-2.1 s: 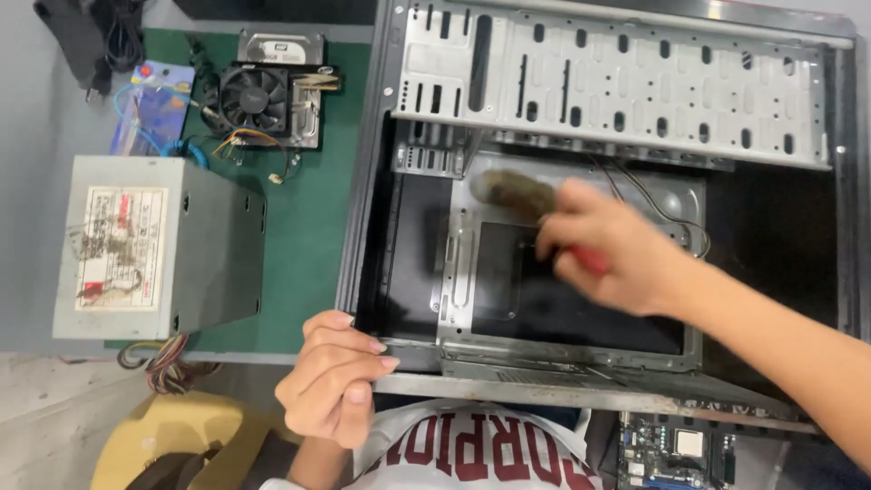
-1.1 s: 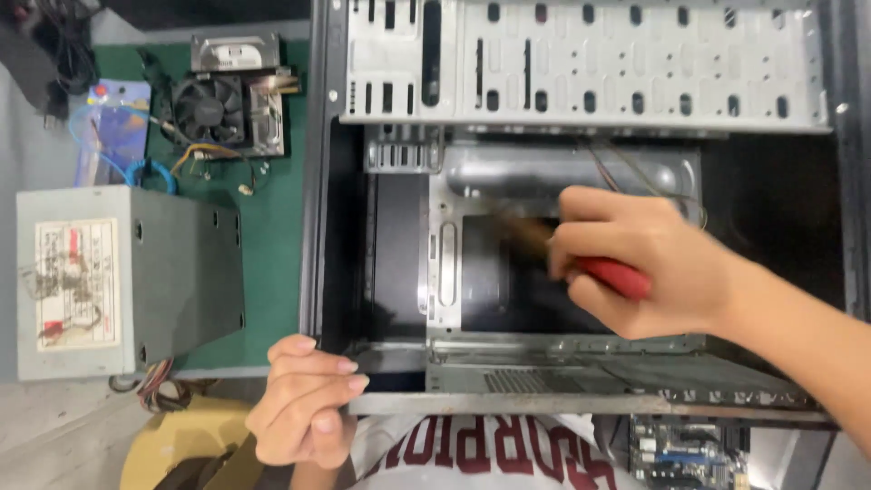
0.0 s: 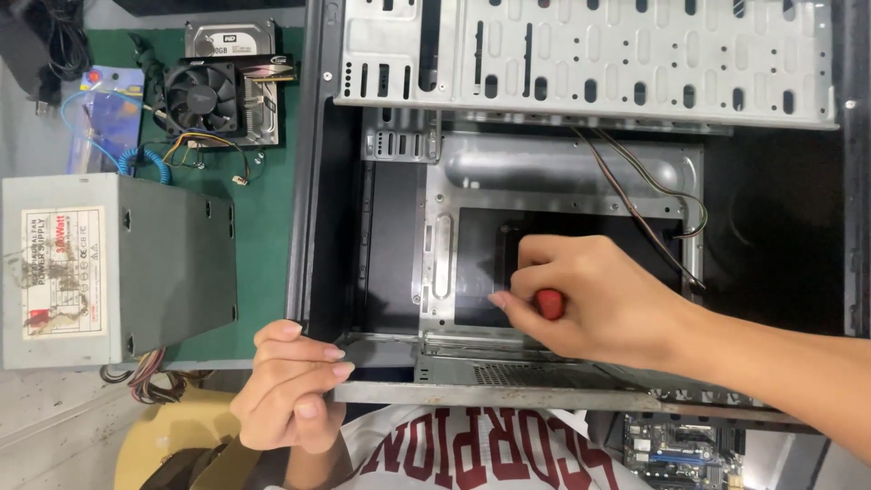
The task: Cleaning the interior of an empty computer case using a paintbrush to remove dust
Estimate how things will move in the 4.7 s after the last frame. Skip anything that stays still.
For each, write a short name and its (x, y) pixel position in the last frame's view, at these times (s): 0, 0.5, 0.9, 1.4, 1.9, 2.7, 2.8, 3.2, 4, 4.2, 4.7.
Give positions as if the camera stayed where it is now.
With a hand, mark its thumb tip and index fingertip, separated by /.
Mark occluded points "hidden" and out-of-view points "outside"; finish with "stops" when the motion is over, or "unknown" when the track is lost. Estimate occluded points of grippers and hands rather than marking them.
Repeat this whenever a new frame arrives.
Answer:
wooden paintbrush with red handle tip: (544, 299) (501, 250) (497, 281) (467, 312) (477, 290) (382, 201) (390, 189) (373, 191) (387, 333) (387, 255) (388, 332)
left hand: (306, 403)/(344, 372) (307, 394)/(343, 368) (315, 426)/(354, 393) (321, 430)/(358, 399) (317, 437)/(358, 407) (310, 443)/(356, 409) (311, 441)/(355, 408) (323, 416)/(364, 416) (308, 442)/(360, 411) (308, 447)/(356, 414) (322, 444)/(364, 409)
right hand: (498, 300)/(566, 317) (502, 303)/(482, 282) (515, 286)/(501, 303) (492, 296)/(473, 314) (504, 346)/(486, 326) (402, 241)/(374, 226) (417, 220)/(365, 192) (388, 244)/(367, 224) (411, 321)/(394, 336) (420, 310)/(398, 303) (419, 370)/(398, 372)

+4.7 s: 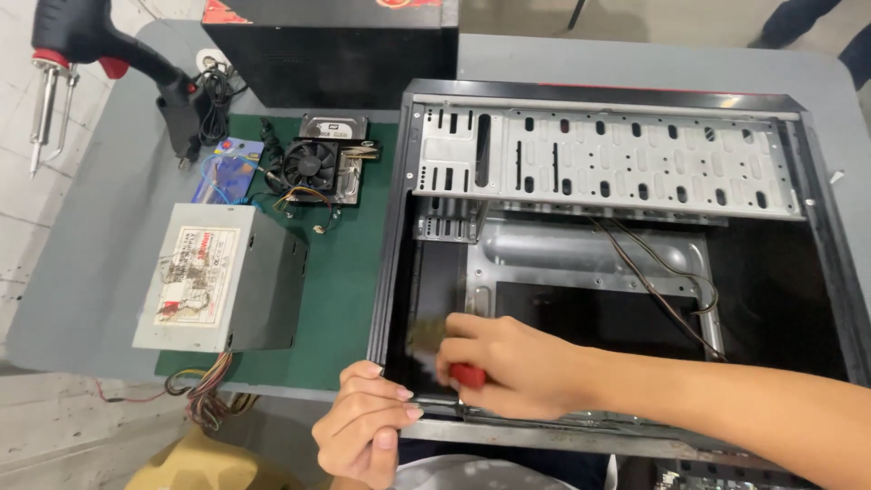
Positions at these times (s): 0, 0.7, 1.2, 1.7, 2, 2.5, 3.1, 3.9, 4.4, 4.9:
wooden paintbrush with red handle tip: (444, 351) (577, 289) (562, 302) (541, 334) (529, 329) (580, 315) (615, 326) (668, 295) (598, 294) (564, 305)
right hand: (466, 388)/(449, 386) (599, 349)/(609, 347) (578, 367)/(566, 341) (569, 342)/(542, 327) (548, 361)/(527, 353) (581, 343)/(600, 339) (602, 328)/(616, 349) (662, 294)/(689, 313) (615, 307)/(617, 320) (576, 334)/(577, 336)

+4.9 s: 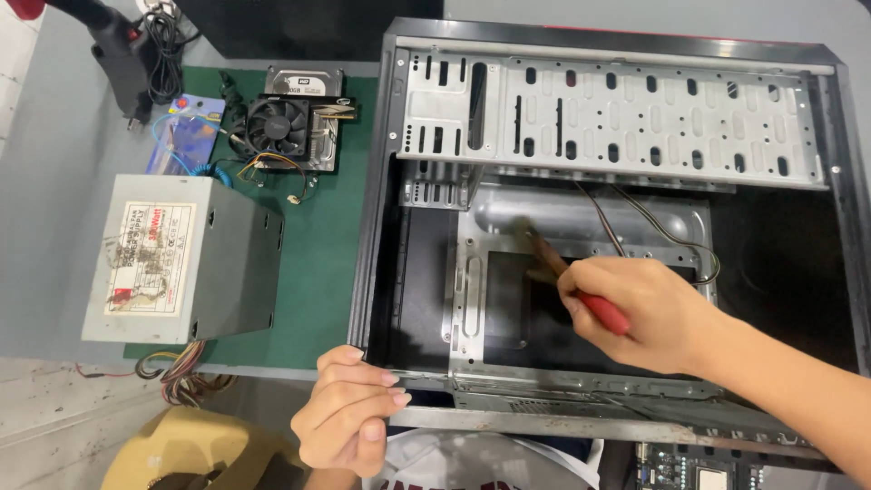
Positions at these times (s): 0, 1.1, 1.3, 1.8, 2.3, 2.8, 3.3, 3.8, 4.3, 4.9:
wooden paintbrush with red handle tip: (563, 275) (545, 271) (587, 254) (574, 287) (552, 314) (519, 340) (511, 346) (522, 329) (530, 314) (492, 347)
right hand: (576, 306)/(577, 308) (585, 268)/(562, 277) (602, 273)/(593, 273) (582, 287)/(584, 301) (561, 319)/(557, 329) (546, 333)/(533, 352) (533, 332)/(522, 354) (549, 313)/(537, 335) (564, 313)/(540, 326) (511, 327)/(491, 344)

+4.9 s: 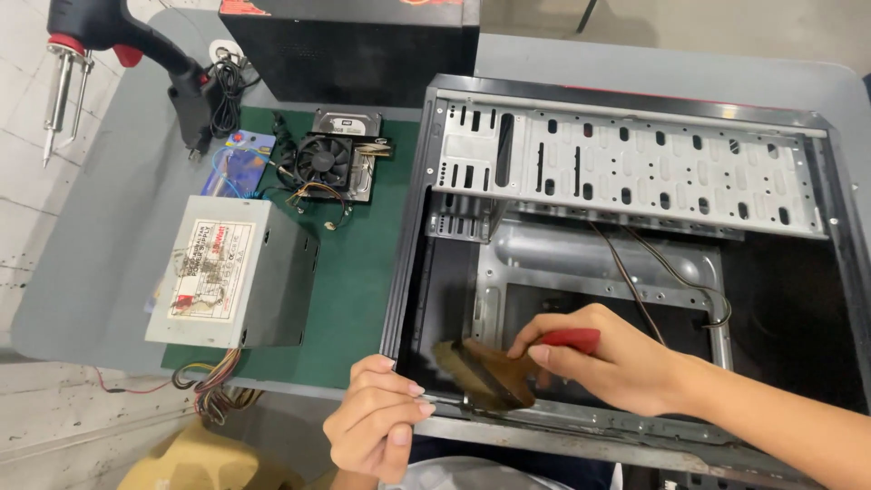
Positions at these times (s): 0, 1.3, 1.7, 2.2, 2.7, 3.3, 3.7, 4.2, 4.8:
wooden paintbrush with red handle tip: (514, 367) (520, 350) (515, 368) (521, 353) (515, 374) (520, 334) (525, 348) (516, 371) (531, 322)
right hand: (533, 348)/(514, 366) (529, 372)/(515, 359) (519, 367)/(520, 386) (526, 352)/(518, 364) (519, 360)/(515, 383) (538, 324)/(520, 329) (538, 321)/(519, 341) (528, 369)/(510, 378) (540, 320)/(527, 324)

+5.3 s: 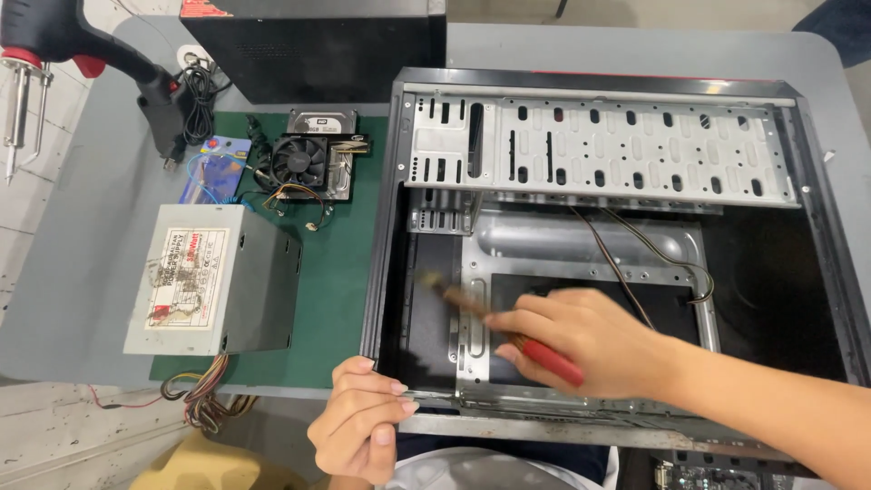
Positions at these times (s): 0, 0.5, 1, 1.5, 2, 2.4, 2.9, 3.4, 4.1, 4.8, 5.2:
wooden paintbrush with red handle tip: (495, 324) (506, 321) (461, 288) (446, 325) (451, 325) (462, 273) (462, 278) (467, 286) (460, 345) (457, 315) (455, 322)
right hand: (501, 354)/(492, 329) (521, 309)/(501, 314) (468, 329)/(454, 294) (443, 323)/(433, 321) (453, 299)/(456, 315) (459, 304)/(464, 293) (459, 288)/(464, 300) (481, 284)/(471, 301) (474, 341)/(472, 358) (471, 293)/(457, 316) (460, 308)/(456, 330)

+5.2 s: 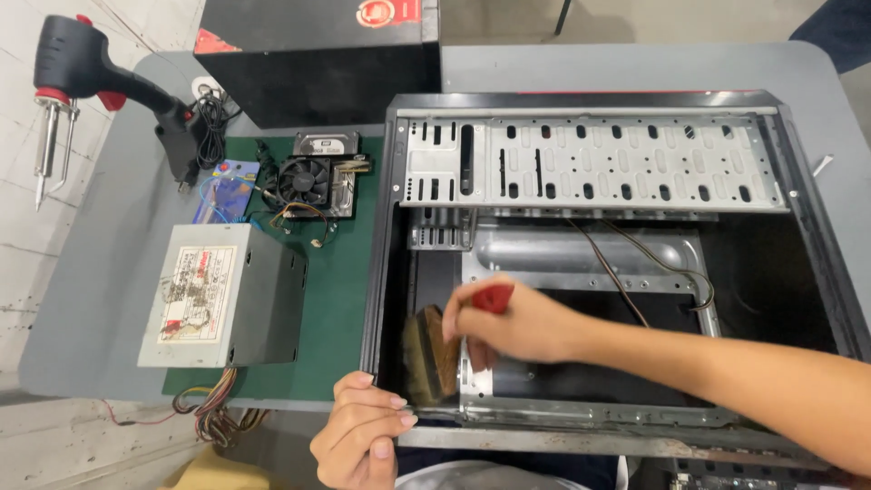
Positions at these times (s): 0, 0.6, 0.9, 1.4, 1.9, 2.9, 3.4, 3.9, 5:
wooden paintbrush with red handle tip: (449, 336) (452, 341) (456, 287) (472, 287) (487, 309) (522, 310) (523, 370) (499, 338) (499, 368)
right hand: (454, 323)/(450, 344) (442, 342)/(453, 357) (452, 316)/(453, 311) (480, 325)/(486, 314) (494, 356)/(507, 332) (530, 337)/(531, 314) (512, 350)/(527, 373) (509, 353)/(506, 349) (496, 359)/(496, 372)

